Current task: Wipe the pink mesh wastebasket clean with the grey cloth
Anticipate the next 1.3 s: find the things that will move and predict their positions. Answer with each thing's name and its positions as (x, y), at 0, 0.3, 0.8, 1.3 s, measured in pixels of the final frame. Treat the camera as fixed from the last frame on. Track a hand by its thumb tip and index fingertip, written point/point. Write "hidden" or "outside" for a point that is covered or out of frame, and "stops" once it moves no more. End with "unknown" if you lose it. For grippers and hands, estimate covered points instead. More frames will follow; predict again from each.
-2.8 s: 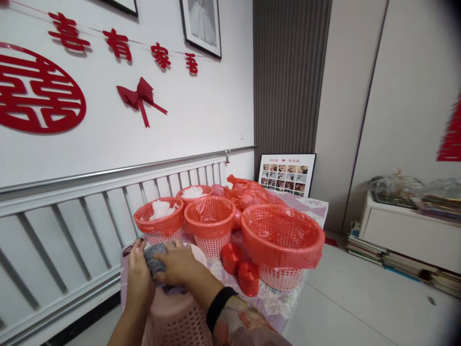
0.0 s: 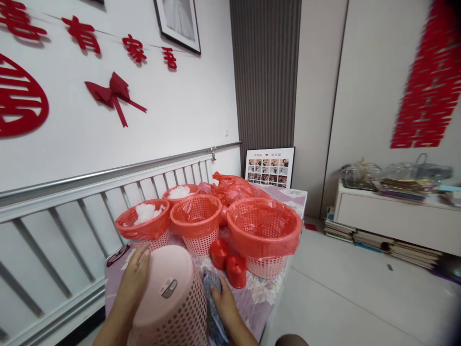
grey cloth: (212, 303) (198, 266) (213, 299) hidden
left hand: (146, 248)/(149, 243) (147, 248)/(149, 243) (149, 247)/(151, 241) (167, 261)/(165, 248)
right hand: (209, 285)/(209, 274) (195, 252)/(193, 241) (213, 293)/(210, 280) unknown

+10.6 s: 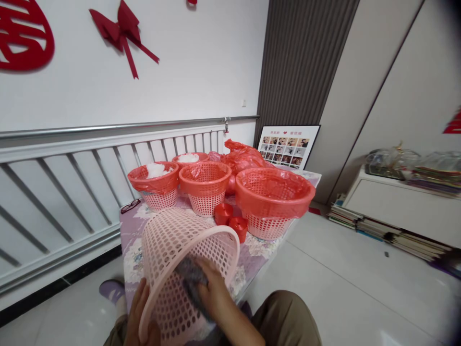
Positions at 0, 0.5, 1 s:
grey cloth: (192, 279) (190, 270) hidden
right hand: (203, 292)/(190, 262) (176, 275)/(171, 269) unknown

